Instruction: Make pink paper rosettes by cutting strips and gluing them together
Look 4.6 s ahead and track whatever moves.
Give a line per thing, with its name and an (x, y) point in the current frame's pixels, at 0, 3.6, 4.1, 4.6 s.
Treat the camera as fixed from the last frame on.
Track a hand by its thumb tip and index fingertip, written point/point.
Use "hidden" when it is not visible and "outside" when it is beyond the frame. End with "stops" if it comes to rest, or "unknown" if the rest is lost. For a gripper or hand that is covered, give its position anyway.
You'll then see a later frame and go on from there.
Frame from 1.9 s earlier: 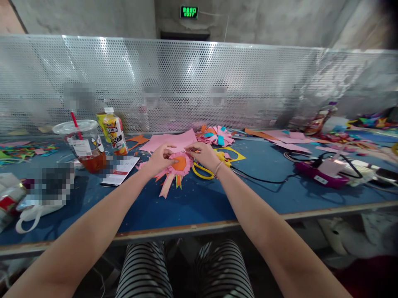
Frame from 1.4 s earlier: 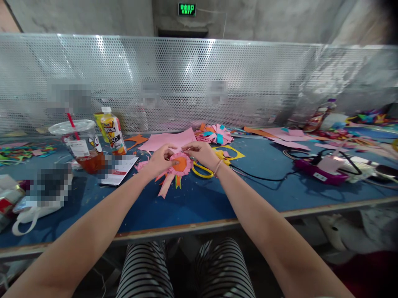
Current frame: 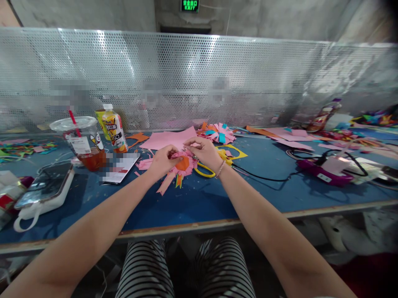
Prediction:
pink paper rosette with orange center: (182, 164) (171, 150) (171, 149) (172, 154)
left hand: (181, 158)/(178, 155) (167, 150)/(174, 152) (166, 150)/(173, 153) (164, 152)/(173, 149)
right hand: (186, 147)/(183, 145) (202, 295)/(198, 296) (178, 157)/(172, 146) (177, 155)/(173, 151)

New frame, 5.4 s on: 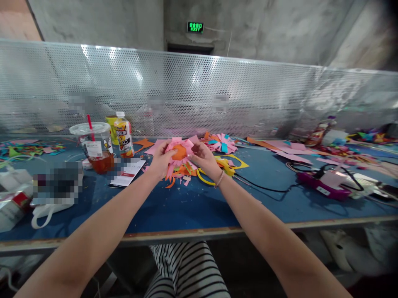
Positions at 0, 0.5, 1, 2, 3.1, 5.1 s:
pink paper rosette with orange center: (178, 153) (179, 152) (184, 162) (184, 165) (174, 181) (174, 181)
yellow hot glue gun: (225, 166) (225, 166) (225, 166) (225, 166) (225, 166) (222, 141)
left hand: (177, 150)/(175, 144) (178, 149)/(175, 143) (184, 159)/(184, 150) (184, 160)/(183, 155) (177, 169)/(171, 171) (180, 157)/(176, 158)
right hand: (188, 156)/(190, 145) (190, 152)/(190, 148) (194, 150)/(192, 149) (191, 153)/(186, 151) (192, 160)/(196, 161) (221, 150)/(221, 144)

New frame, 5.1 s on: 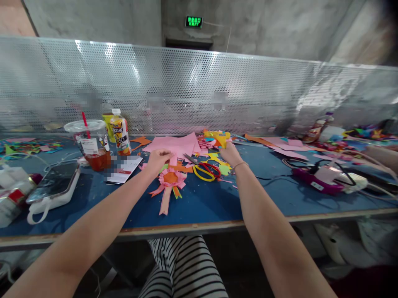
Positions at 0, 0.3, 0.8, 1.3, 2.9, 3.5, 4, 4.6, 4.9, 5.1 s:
yellow hot glue gun: (218, 137) (204, 136) (201, 140) (200, 140) (213, 158) (218, 162) stops
small pink paper strip: (173, 161) (176, 160) (179, 161) (179, 160) (176, 157) (179, 154) (181, 153) stops
right hand: (218, 146)/(218, 141) (203, 144)/(211, 138) (205, 148)/(208, 143) (205, 148)/(207, 144) (207, 158)/(214, 151) (180, 156)/(181, 157) (181, 152)/(185, 150) stops

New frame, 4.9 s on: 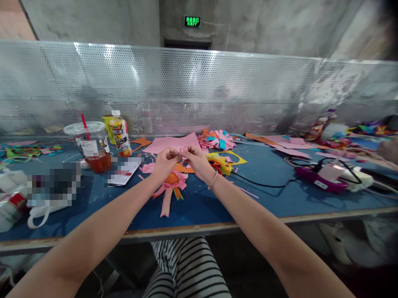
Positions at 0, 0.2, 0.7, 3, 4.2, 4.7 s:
yellow hot glue gun: (219, 161) (219, 161) (219, 161) (219, 161) hidden (208, 142)
long translucent glue stick: hidden hidden hidden hidden (233, 114) (292, 131)
left hand: (182, 156)/(178, 156) (183, 157)/(179, 156) (182, 156)/(178, 155) (182, 173)/(180, 172) unknown
right hand: (181, 151)/(185, 153) (182, 150)/(185, 153) (181, 152)/(185, 153) (225, 153)/(231, 152) (219, 143)/(226, 143) (263, 129)/(248, 135)

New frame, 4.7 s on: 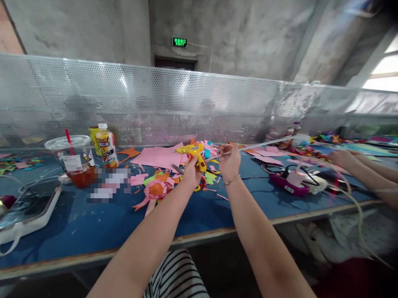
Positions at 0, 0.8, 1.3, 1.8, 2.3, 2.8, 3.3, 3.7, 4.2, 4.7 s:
long translucent glue stick: (258, 145) (261, 153) (262, 150) (246, 145) (255, 142) (255, 146) (258, 150) (257, 149) (259, 150) (254, 156)
left hand: (198, 155)/(200, 155) (194, 161)/(201, 162) (199, 159)/(200, 162) (210, 158)/(207, 164) (216, 163)/(209, 169) (216, 158)/(209, 166) (217, 157)/(211, 165) (212, 158)/(206, 165) (218, 160)/(211, 166) (213, 156)/(208, 164)
right hand: (236, 142)/(225, 147) (250, 144)/(236, 151) (239, 142)/(234, 149) (231, 143)/(232, 145) (223, 149)/(226, 149) (220, 149)/(218, 146) (223, 144)/(221, 148) (215, 150)/(215, 149) (217, 148)/(218, 148) (212, 150)/(214, 146)

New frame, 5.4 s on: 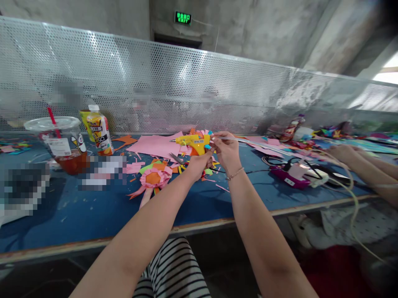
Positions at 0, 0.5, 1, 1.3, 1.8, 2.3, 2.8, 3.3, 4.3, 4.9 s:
yellow hot glue gun: (195, 142) (190, 143) (215, 134) (208, 137) (198, 144) (198, 143) (197, 147) (189, 152) stops
small pink paper strip: hidden hidden hidden hidden hidden (169, 166) (161, 156) stops
long translucent glue stick: (261, 146) (252, 144) (246, 152) (241, 151) (236, 152) (240, 152) (240, 149) (237, 152) (237, 150) (236, 148)
left hand: (217, 146)/(210, 154) (212, 152)/(207, 154) (214, 170)/(215, 164) (156, 165)/(160, 164) (161, 169)/(167, 165) (165, 171)/(168, 165) (162, 157)/(160, 156) (161, 155)/(157, 153) stops
right hand: (212, 138)/(215, 136) (201, 142)/(200, 143) (207, 140)/(208, 138) (201, 145)/(203, 143) (193, 149)/(194, 150) (193, 149)/(195, 150) (189, 154)/(192, 152) (185, 158)/(184, 153) stops

